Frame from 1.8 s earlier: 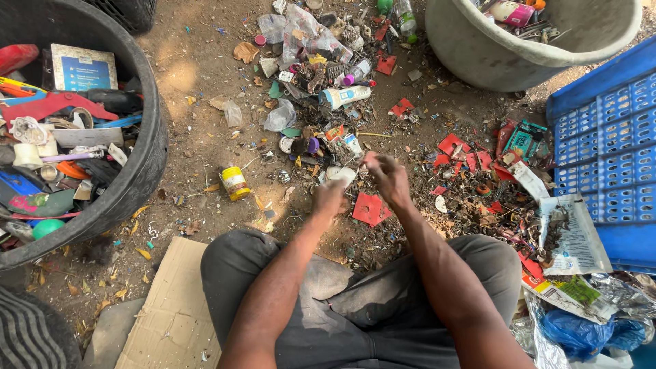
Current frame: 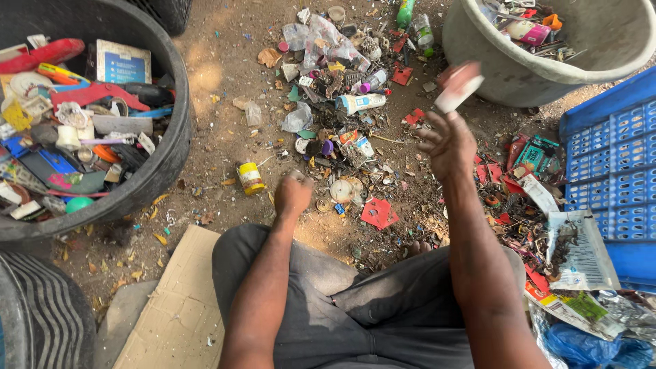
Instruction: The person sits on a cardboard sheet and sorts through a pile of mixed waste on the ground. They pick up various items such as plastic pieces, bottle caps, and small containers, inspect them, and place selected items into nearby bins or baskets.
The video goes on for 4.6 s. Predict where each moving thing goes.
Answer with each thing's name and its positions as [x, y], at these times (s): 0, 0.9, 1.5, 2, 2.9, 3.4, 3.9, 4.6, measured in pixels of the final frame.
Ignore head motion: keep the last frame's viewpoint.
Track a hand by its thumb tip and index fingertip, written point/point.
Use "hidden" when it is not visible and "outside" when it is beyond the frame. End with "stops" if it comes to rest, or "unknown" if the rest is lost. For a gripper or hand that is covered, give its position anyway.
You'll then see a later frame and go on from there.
white plastic container piece: [459, 92] [555, 39] stops
round spool with white string: [343, 191] [336, 185] [184, 125] hidden hidden hidden hidden hidden
small blue plastic piece: [339, 209] [339, 209] [339, 209] [328, 196] [308, 175] [316, 171] [322, 169] [322, 175]
small translucent printed packet: hidden hidden hidden hidden hidden [387, 166] [424, 170] [483, 176]
blue and white wrapper: [363, 148] [363, 148] [363, 148] [363, 148] [363, 162] [460, 181] stops
left hand: [313, 181]/[305, 181] [337, 175]/[339, 177] [166, 129]/[185, 112] [308, 171]/[313, 180] [307, 166]/[307, 168] [317, 160]/[317, 165] [323, 158]/[323, 162] [324, 164]/[324, 167]
right hand: [414, 136]/[411, 140] [345, 176]/[343, 168] [351, 187]/[351, 178] [348, 190]/[347, 186] [365, 177]/[362, 169] [398, 165]/[395, 159] [443, 163]/[445, 159] [433, 154]/[435, 151]

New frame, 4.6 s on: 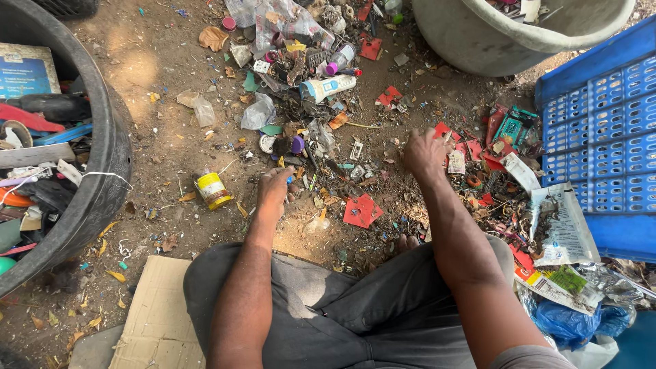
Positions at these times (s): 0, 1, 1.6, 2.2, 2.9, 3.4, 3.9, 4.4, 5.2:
white slotted plastic piece: [356, 150] [356, 150] [356, 150] [329, 164] [298, 182] [299, 184] hidden hidden hidden
left hand: [291, 168]/[290, 170] [292, 165]/[291, 167] [296, 161]/[296, 165] [291, 160]/[300, 172] [292, 162]/[298, 172] [294, 166]/[298, 173] [316, 187]/[318, 183] stops
right hand: [405, 146]/[406, 141] [376, 167]/[375, 165] [485, 40]/[512, 18] [337, 173]/[343, 166] [360, 171]/[356, 168] [327, 192]/[326, 188] [328, 188]/[327, 184] [328, 186]/[326, 179] [322, 189]/[322, 186]

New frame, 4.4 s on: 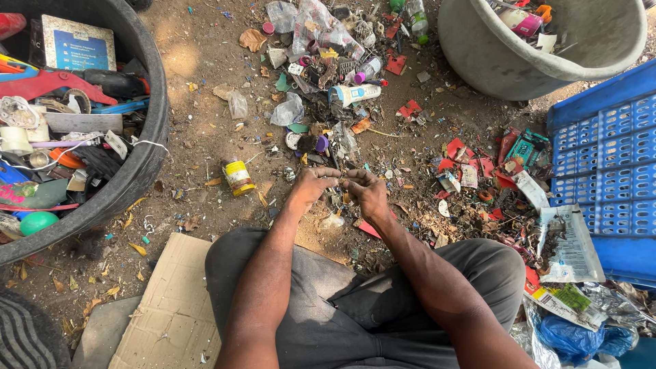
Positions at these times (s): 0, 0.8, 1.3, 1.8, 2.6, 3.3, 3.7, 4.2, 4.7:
right hand: [348, 183]/[347, 176] [343, 185]/[343, 182] [345, 180]/[342, 182] [347, 176]/[341, 179] [340, 184]/[335, 182] [342, 180]/[337, 177] stops

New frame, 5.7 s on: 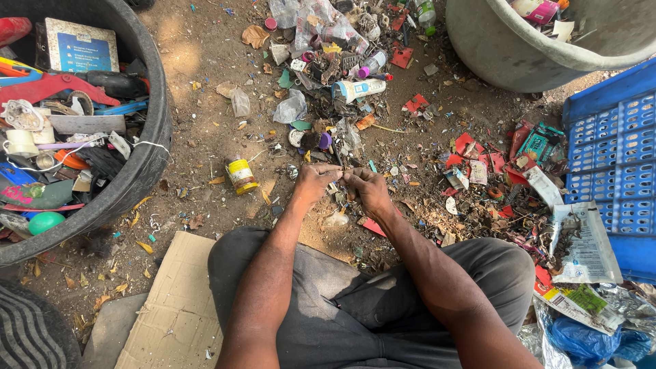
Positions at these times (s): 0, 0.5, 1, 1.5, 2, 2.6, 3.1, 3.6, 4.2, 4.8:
left hand: [341, 175]/[340, 170] [342, 176]/[340, 171] [343, 179]/[343, 172] [345, 177]/[344, 170] [345, 178]/[345, 171] [338, 169]/[336, 173] [337, 172]/[336, 174] [337, 168]/[336, 173] [335, 168]/[334, 173] [333, 164]/[332, 168]

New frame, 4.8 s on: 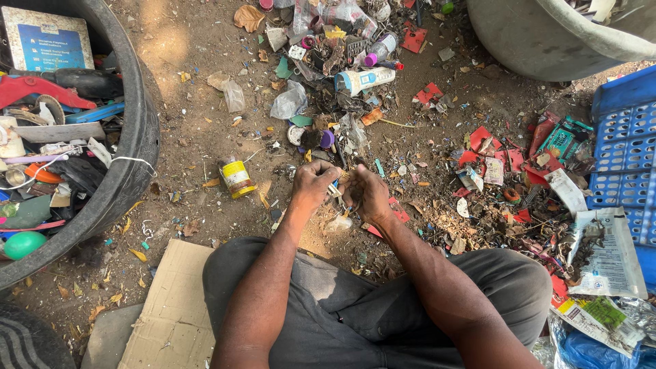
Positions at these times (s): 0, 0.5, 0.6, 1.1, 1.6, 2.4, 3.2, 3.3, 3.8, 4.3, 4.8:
small blue plastic piece: [335, 183] [334, 183] [333, 183] [333, 183] [333, 181] [330, 180] [333, 176] [336, 176] [324, 179] [301, 186] [332, 192]
white slotted plastic piece: [333, 191] [332, 189] [331, 189] [331, 189] [331, 188] [328, 186] [331, 182] [332, 181] [317, 185] [294, 189] [322, 196]
small brown scrap: [346, 178] [343, 177] [342, 177] [341, 176] [340, 174] [339, 173] [497, 58] hidden hidden hidden hidden
left hand: [337, 170]/[336, 173] [337, 169]/[334, 174] [337, 169]/[334, 174] [334, 168]/[334, 173] [335, 167]/[335, 170] [330, 168]/[336, 166] [326, 154]/[335, 163] [328, 155]/[335, 162] [321, 172]/[321, 166] [289, 166]/[298, 175] [301, 170]/[323, 183]
right hand: [360, 168]/[347, 179] [349, 180]/[342, 181] [349, 181]/[342, 181] [347, 176]/[343, 182] [341, 179]/[341, 178] [340, 181]/[339, 171] [468, 115]/[462, 111] [480, 113]/[479, 101] [389, 193]/[386, 178] [403, 165]/[390, 151] [375, 189]/[362, 198]

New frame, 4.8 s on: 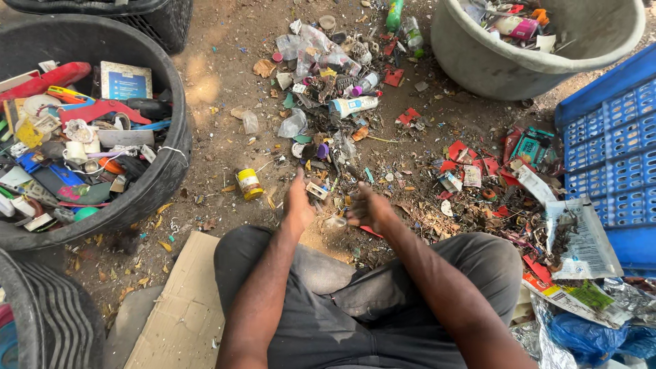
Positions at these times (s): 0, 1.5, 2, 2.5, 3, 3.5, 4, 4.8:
small blue plastic piece: [325, 188] [334, 189] [290, 155] [292, 163] [300, 164] [305, 177] [141, 153] hidden
white slotted plastic piece: [317, 191] [330, 195] [284, 165] [289, 174] [298, 174] [305, 186] [137, 168] hidden
left hand: [298, 170]/[317, 180] [335, 195]/[334, 186] [278, 157]/[284, 158] [284, 155]/[287, 154] [293, 157]/[294, 157] [298, 161]/[309, 169] [101, 168]/[127, 145] [300, 183]/[300, 182]
right hand: [362, 184]/[353, 196] [371, 181]/[353, 182] [359, 161]/[359, 164] [386, 129]/[384, 127] [413, 193]/[404, 181] [354, 190]/[355, 178] [347, 208]/[345, 201] [412, 157]/[409, 150]

